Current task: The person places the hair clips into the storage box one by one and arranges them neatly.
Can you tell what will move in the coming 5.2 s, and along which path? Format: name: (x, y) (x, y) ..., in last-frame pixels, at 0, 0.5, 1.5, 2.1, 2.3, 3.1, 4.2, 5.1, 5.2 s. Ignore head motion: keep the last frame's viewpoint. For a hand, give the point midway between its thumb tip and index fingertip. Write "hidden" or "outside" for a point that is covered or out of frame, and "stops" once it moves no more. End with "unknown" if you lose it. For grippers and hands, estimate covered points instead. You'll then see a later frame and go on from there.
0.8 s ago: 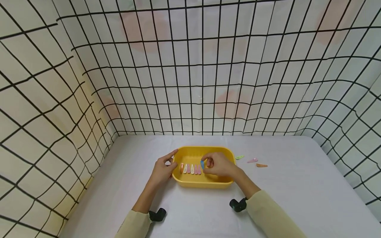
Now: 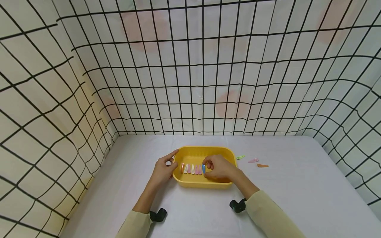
right hand: (207, 170) (206, 171) (215, 162) (239, 157) (246, 157) (265, 162) (268, 166) stops

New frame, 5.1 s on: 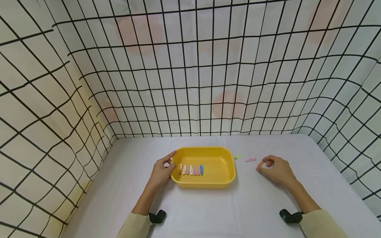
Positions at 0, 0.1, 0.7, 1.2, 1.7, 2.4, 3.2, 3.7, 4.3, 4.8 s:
orange hair clip: (260, 165) (260, 165) (262, 165) (259, 162) (255, 157) (237, 151) (215, 155) (207, 160) (206, 167) (206, 170)
right hand: (262, 165) (262, 165) (263, 165) (261, 161) (256, 157) (238, 152) (217, 157) (209, 161) (207, 167) (207, 170)

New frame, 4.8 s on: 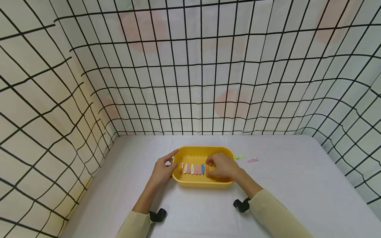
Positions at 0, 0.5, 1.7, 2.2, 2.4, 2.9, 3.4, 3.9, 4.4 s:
right hand: (209, 170) (209, 171) (237, 155) (251, 157) (254, 158) (258, 162) (255, 162) stops

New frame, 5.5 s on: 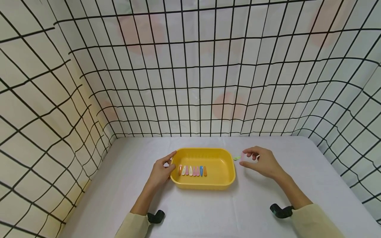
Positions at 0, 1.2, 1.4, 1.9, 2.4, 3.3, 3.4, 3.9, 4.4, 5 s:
pink hair clip: (242, 157) (214, 157) (211, 160) (209, 166) (209, 169) stops
right hand: (244, 158) (217, 160) (214, 162) (211, 166) (211, 170) (211, 171) (211, 171) (210, 167) (218, 158) (235, 153)

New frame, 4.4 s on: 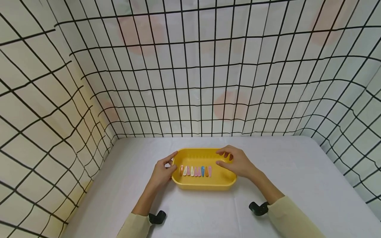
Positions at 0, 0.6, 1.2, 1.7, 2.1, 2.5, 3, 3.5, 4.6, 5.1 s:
light green hair clip: hidden hidden hidden (239, 159) (239, 158) (239, 158) (239, 158) (240, 158) (227, 156) (214, 162)
right hand: (219, 158) (236, 153) (243, 154) (243, 159) (241, 159) (240, 158) (241, 158) (242, 159) (228, 157) (216, 164)

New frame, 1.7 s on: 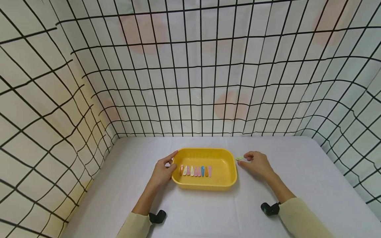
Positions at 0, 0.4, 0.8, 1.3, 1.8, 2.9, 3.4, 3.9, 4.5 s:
light green hair clip: (239, 159) (239, 159) (239, 158) (240, 158) (241, 158) (227, 156) (214, 162) (213, 168) (214, 171)
right hand: (243, 159) (242, 159) (241, 158) (242, 158) (243, 159) (229, 157) (216, 163) (215, 169) (216, 172)

